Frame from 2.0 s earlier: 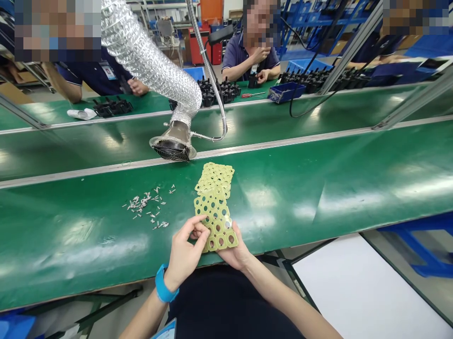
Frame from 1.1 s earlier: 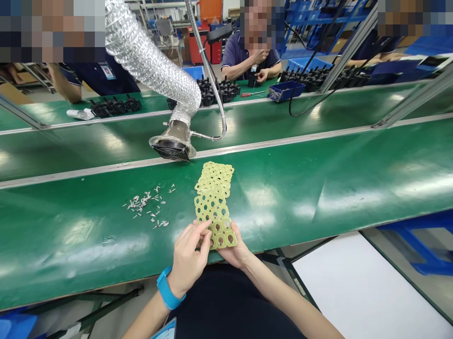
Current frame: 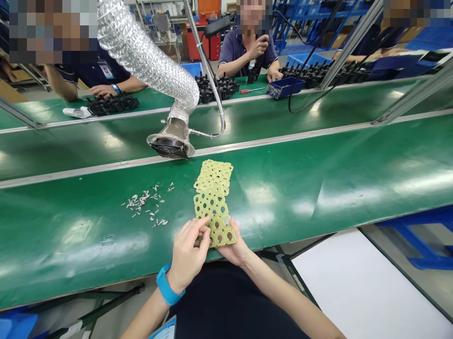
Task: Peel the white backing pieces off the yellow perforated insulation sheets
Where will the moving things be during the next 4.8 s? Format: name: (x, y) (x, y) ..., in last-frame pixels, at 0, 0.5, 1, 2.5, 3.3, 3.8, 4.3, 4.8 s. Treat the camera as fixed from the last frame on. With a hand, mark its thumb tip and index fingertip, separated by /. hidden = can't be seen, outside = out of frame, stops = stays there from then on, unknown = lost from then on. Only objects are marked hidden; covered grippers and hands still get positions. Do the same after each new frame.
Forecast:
left hand: (205, 229)/(211, 218) (205, 227)/(209, 215) (206, 229)/(211, 214) (207, 226)/(209, 215) (164, 199)/(164, 204) (164, 200)/(163, 205) (181, 208)/(183, 202) (198, 216)/(200, 215)
right hand: (229, 215)/(203, 216) (231, 215)/(204, 217) (229, 215)/(204, 216) (229, 214)/(205, 213) (233, 210)/(202, 211) (238, 211)/(200, 217) (232, 210)/(201, 214) (230, 210)/(201, 212)

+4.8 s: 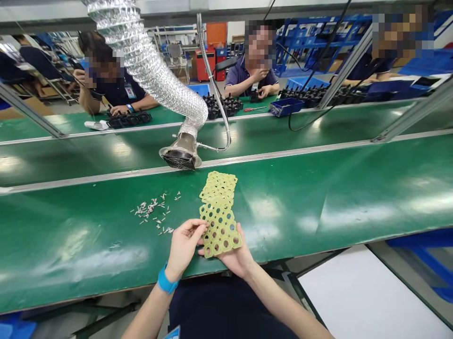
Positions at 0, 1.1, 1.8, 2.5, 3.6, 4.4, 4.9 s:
left hand: (205, 224)/(206, 224) (215, 191)/(226, 193) (204, 209)/(203, 204) (207, 221)/(207, 223) (212, 222)/(211, 212) stops

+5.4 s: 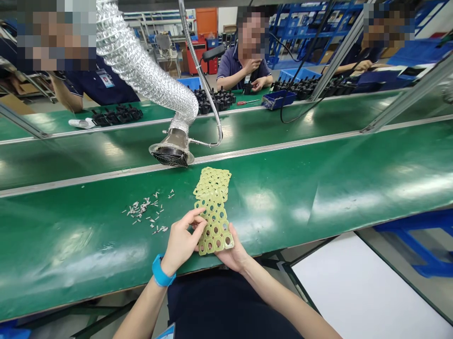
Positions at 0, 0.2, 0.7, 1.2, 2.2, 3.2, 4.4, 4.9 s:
left hand: (203, 221)/(206, 210) (203, 221)/(206, 211) (170, 228)/(169, 223) (166, 223)/(168, 223) (186, 216)/(184, 211) (204, 211)/(204, 217) stops

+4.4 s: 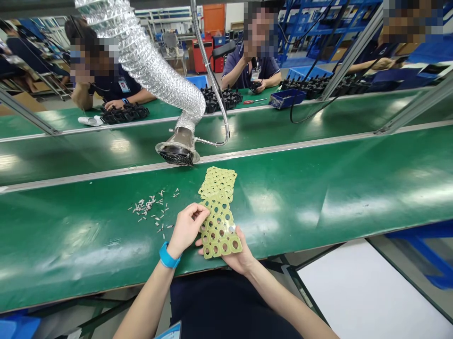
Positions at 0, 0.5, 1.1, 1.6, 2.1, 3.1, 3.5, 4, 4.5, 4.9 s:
left hand: (209, 210)/(208, 216) (207, 212)/(208, 219) (208, 213)/(208, 221) (206, 213)/(209, 219) (207, 214)/(209, 222) (191, 223)/(190, 229) (192, 214)/(195, 212) (206, 204)/(205, 203) (206, 201)/(205, 206) (205, 201)/(204, 207)

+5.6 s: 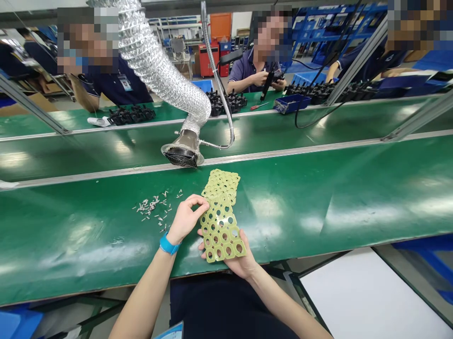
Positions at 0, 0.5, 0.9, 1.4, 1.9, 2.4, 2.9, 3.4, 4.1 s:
left hand: (209, 203)/(208, 208) (208, 204)/(208, 209) (207, 205)/(208, 211) (207, 206)/(208, 212) (206, 207)/(210, 210) (206, 207)/(209, 213) (206, 208)/(209, 213) (207, 208)/(210, 213) (165, 235)/(167, 234)
right hand: (239, 225)/(208, 225) (239, 228)/(208, 224) (235, 234)/(205, 228) (234, 237)/(207, 228) (236, 232)/(205, 231) (234, 234)/(207, 231) (234, 233)/(205, 229) (235, 231)/(206, 230) (238, 222)/(209, 217)

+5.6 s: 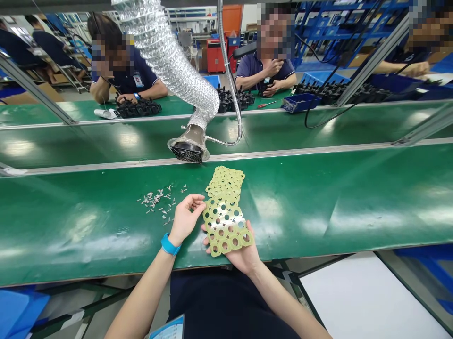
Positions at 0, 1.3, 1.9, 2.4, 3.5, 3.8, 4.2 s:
right hand: (245, 216)/(214, 216) (245, 220)/(213, 218) (245, 220)/(214, 219) (244, 224)/(214, 222) stops

